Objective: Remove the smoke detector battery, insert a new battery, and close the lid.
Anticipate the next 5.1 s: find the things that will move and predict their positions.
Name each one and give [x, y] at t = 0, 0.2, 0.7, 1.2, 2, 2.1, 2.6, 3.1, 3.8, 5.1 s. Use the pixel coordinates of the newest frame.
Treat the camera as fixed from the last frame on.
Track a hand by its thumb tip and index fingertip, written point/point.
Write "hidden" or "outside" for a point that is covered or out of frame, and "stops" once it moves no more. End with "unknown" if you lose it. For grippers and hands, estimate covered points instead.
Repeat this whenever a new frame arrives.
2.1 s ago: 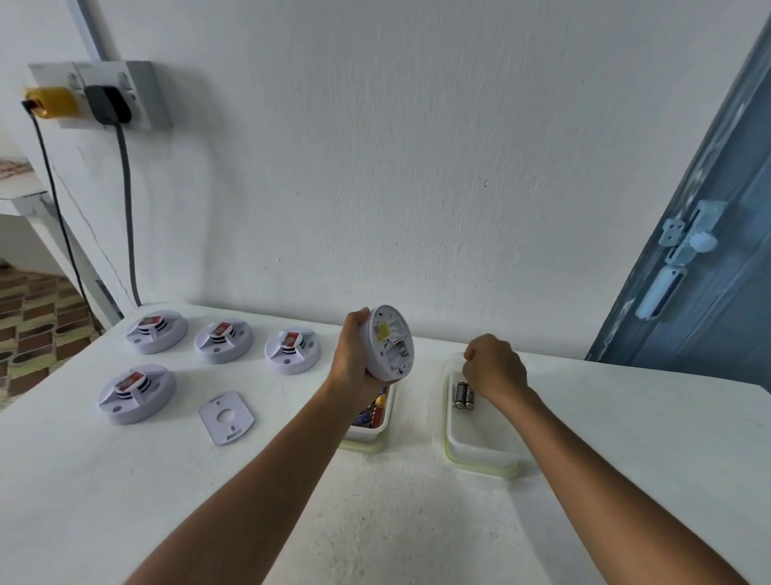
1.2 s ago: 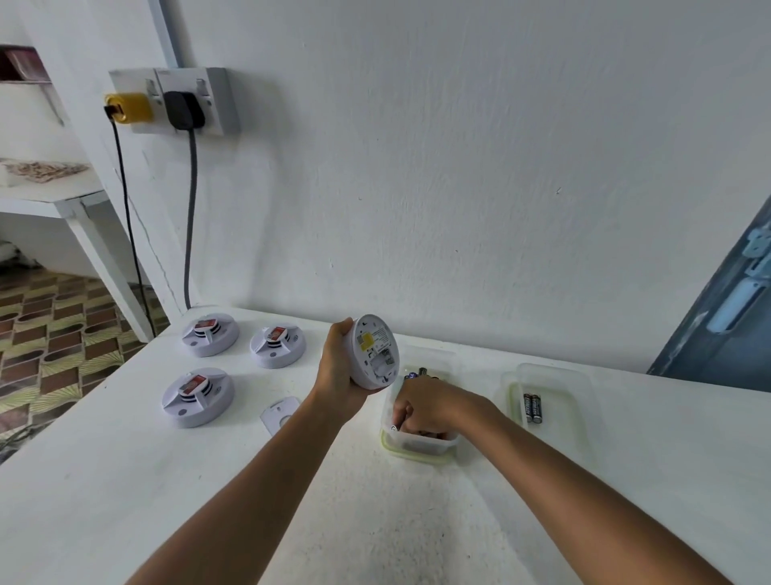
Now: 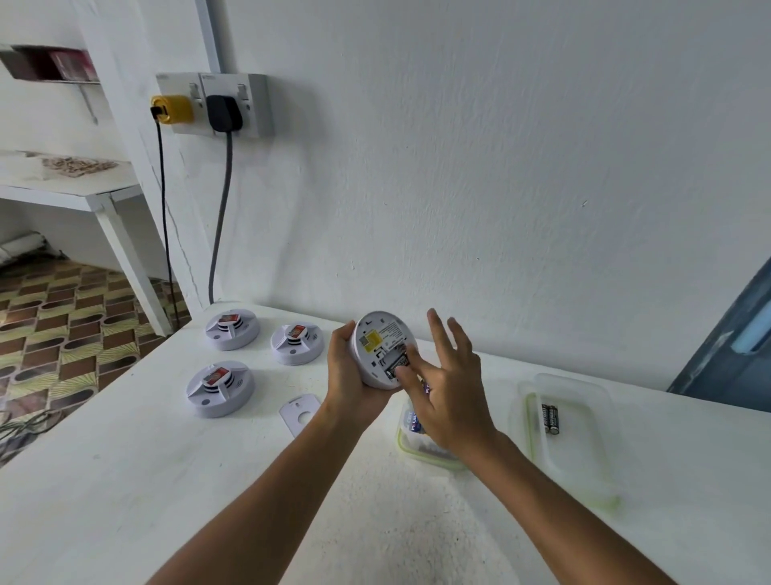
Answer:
white round smoke detector: [382, 350] [377, 355] [381, 351] [376, 366] [379, 367] [379, 366] [383, 365] [375, 362] [377, 353] [392, 340]
black AA battery: [396, 367] [391, 370] [394, 368] [388, 382] [391, 383] [390, 382] [396, 380] [386, 377] [389, 367] hidden
black AA battery: hidden hidden hidden hidden hidden hidden hidden [420, 362] [408, 365] [403, 345]
left hand: [357, 328]/[393, 324] [350, 333]/[386, 329] [357, 328]/[387, 327] [355, 341]/[381, 341] [357, 343]/[383, 342] [358, 341]/[383, 341] [363, 340]/[390, 340] [354, 339]/[381, 339] [356, 327]/[389, 331] [368, 312]/[404, 317]
right hand: [401, 363]/[407, 351] [394, 376]/[399, 349] [447, 384]/[428, 383] [437, 423]/[428, 426] [439, 439]/[427, 428] [439, 431]/[430, 419] [451, 406]/[447, 407] [422, 369]/[418, 359] [406, 363]/[399, 354] [386, 345]/[410, 326]

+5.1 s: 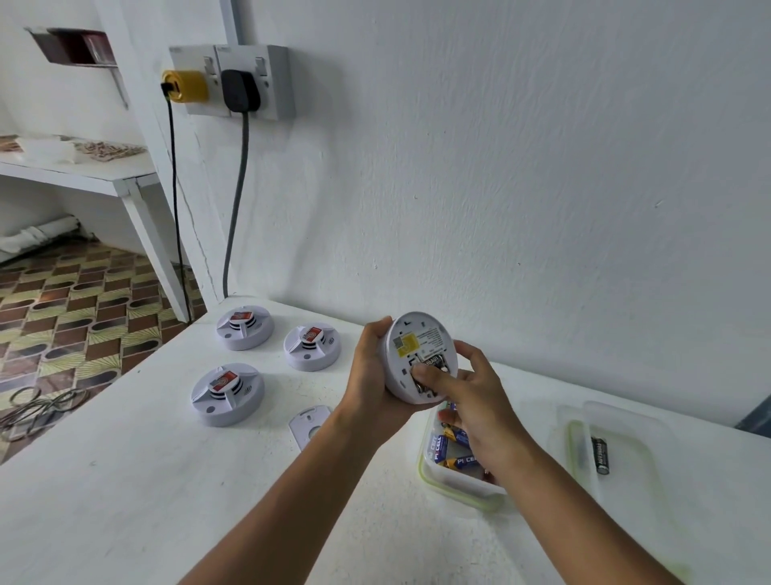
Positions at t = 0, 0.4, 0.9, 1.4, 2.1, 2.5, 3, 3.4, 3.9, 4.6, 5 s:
white round smoke detector: [419, 357] [424, 368] [469, 387] [458, 398] [230, 441] [230, 444] [241, 443] [233, 445] [233, 445] [287, 475] [300, 472]
white plastic detector lid: [310, 426] [310, 426] [310, 426] [310, 426] [315, 427] [313, 410] [262, 436] [259, 441] [260, 442] hidden hidden
black AA battery: hidden [434, 393] [476, 420] [458, 431] [240, 459] [240, 463] hidden hidden hidden hidden hidden
black AA battery: [431, 363] [425, 381] [472, 405] [463, 411] [238, 448] [238, 452] hidden hidden hidden hidden hidden
left hand: [392, 322]/[433, 331] [394, 328]/[444, 336] [436, 345]/[492, 357] [424, 356]/[484, 370] [210, 423]/[261, 415] [205, 422]/[262, 415] [223, 419]/[261, 419] [216, 419]/[265, 414] [217, 419]/[266, 417] [255, 417]/[262, 389] [264, 469]/[281, 441]
right hand: [412, 365]/[439, 339] [433, 371]/[430, 345] [480, 410]/[472, 367] [472, 431]/[465, 379] [300, 453]/[321, 443] [289, 436]/[324, 402] [238, 465]/[257, 416] [224, 449]/[257, 421] [219, 439]/[266, 426] [290, 491]/[311, 426] [300, 515]/[322, 433]

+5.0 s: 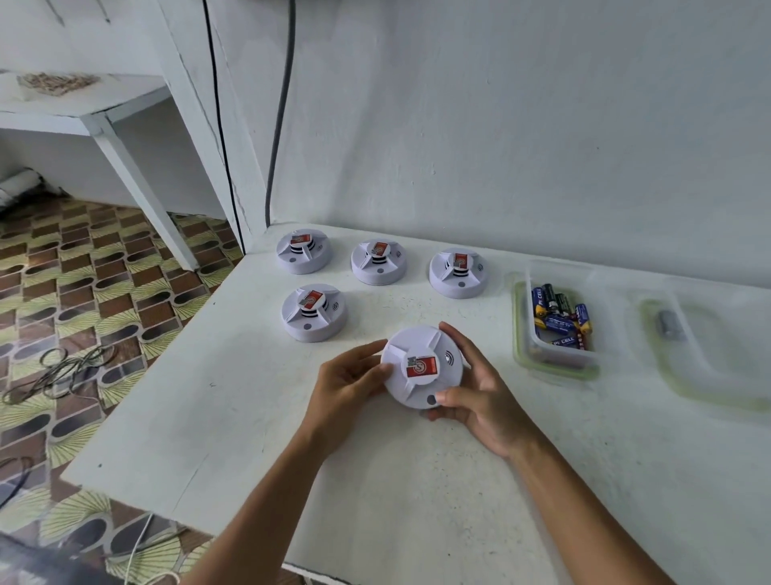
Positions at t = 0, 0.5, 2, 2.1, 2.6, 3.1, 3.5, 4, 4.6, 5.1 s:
right hand: [434, 400]/[433, 331] [423, 408]/[432, 336] [424, 405]/[431, 335] [425, 405]/[430, 335] [425, 406]/[429, 336] [479, 340]/[432, 332] [484, 339]/[434, 330] [480, 340]/[435, 330] [477, 342]/[434, 330] [474, 343]/[433, 330]

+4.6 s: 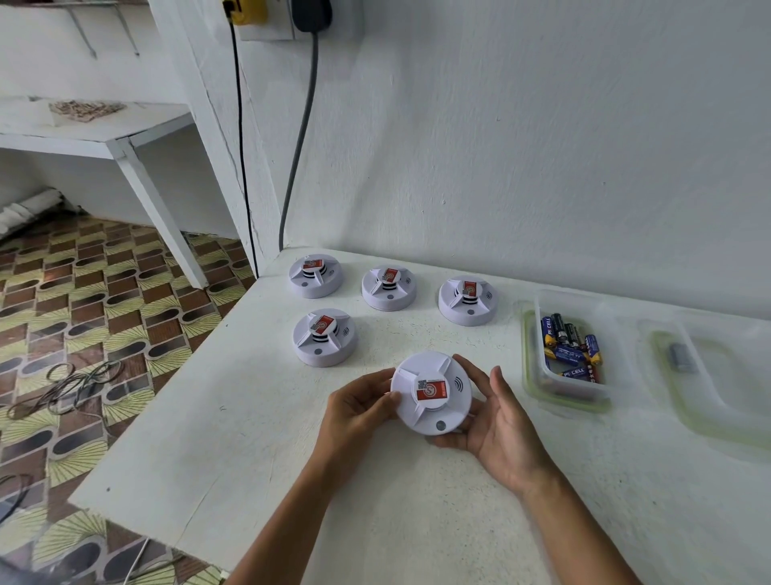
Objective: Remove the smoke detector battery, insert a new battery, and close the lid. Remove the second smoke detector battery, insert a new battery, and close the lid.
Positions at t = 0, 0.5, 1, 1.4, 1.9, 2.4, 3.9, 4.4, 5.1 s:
white round smoke detector: [431, 393] [431, 392] [431, 392] [431, 392] [431, 392] [432, 390] [410, 347] stops
white round smoke detector: [324, 337] [324, 337] [324, 337] [324, 337] [324, 337] [324, 337] [324, 337] [329, 333] [289, 315]
left hand: [397, 394]/[403, 373] [396, 393]/[403, 372] [396, 393]/[402, 371] [396, 393]/[401, 371] [395, 392]/[400, 373] [395, 392]/[397, 373] [317, 314]/[331, 298] [352, 353]/[350, 312] [281, 287]/[319, 296]
right hand: [489, 372]/[445, 357] [486, 373]/[444, 357] [482, 375]/[443, 358] [476, 376]/[442, 357] [477, 377]/[441, 358] [476, 370]/[442, 357] [387, 363]/[422, 321] [375, 338]/[401, 306] [285, 345]/[314, 301]

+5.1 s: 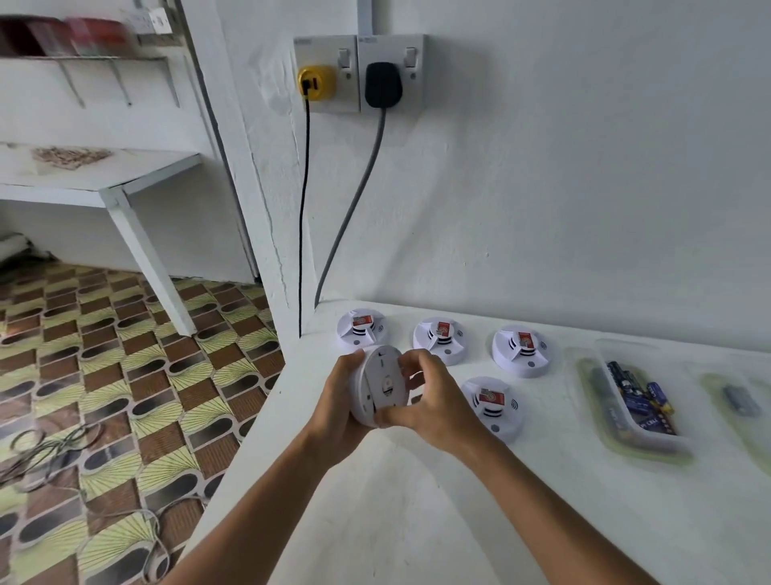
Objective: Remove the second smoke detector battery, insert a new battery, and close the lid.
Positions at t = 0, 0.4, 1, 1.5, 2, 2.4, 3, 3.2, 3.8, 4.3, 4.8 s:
white round smoke detector: [377, 386] [345, 381] [392, 347] [731, 349] outside outside outside outside [762, 346] outside [743, 342]
white plastic detector lid: [387, 385] [384, 391] [383, 409] stops
black AA battery: hidden [354, 399] [399, 365] [718, 369] outside outside outside hidden hidden hidden [766, 405]
black AA battery: hidden [351, 389] [404, 356] [758, 360] outside outside outside outside outside outside outside
left hand: [362, 355]/[403, 362] [327, 350]/[359, 356] [371, 320]/[397, 319] [702, 318]/[723, 327] outside outside outside [768, 320]/outside [743, 320]/[746, 328] [749, 317]/[764, 333] [719, 315]/[728, 323]
right hand: [373, 418]/[395, 367] [372, 413]/[383, 387] [434, 396]/[438, 366] outside/[762, 356] outside outside outside outside outside/[763, 345] outside outside

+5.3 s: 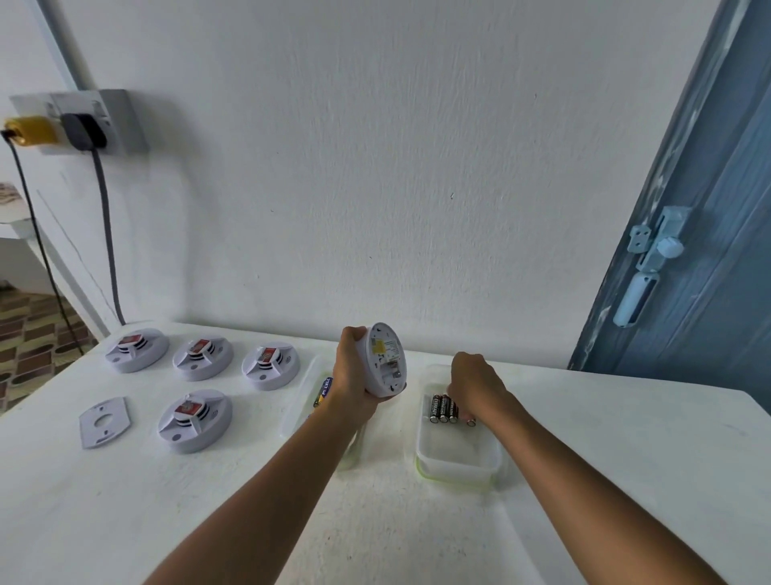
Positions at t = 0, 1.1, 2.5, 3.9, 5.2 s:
white round smoke detector: [382, 359] [278, 357] [283, 356] [270, 359] [257, 347]
black AA battery: [454, 409] [434, 408] stops
blue and yellow AA battery: hidden [316, 406] [289, 376] [282, 374] [257, 372]
blue and yellow AA battery: hidden hidden [315, 402] [276, 364] [263, 358]
left hand: [368, 333]/[388, 343] [259, 336]/[287, 334] [261, 334]/[293, 335] [247, 339]/[280, 338] [235, 322]/[278, 323]
right hand: [467, 389]/[461, 385] [327, 405]/[303, 396] [318, 407]/[313, 405] [268, 367]/[302, 351] [257, 371]/[264, 329]

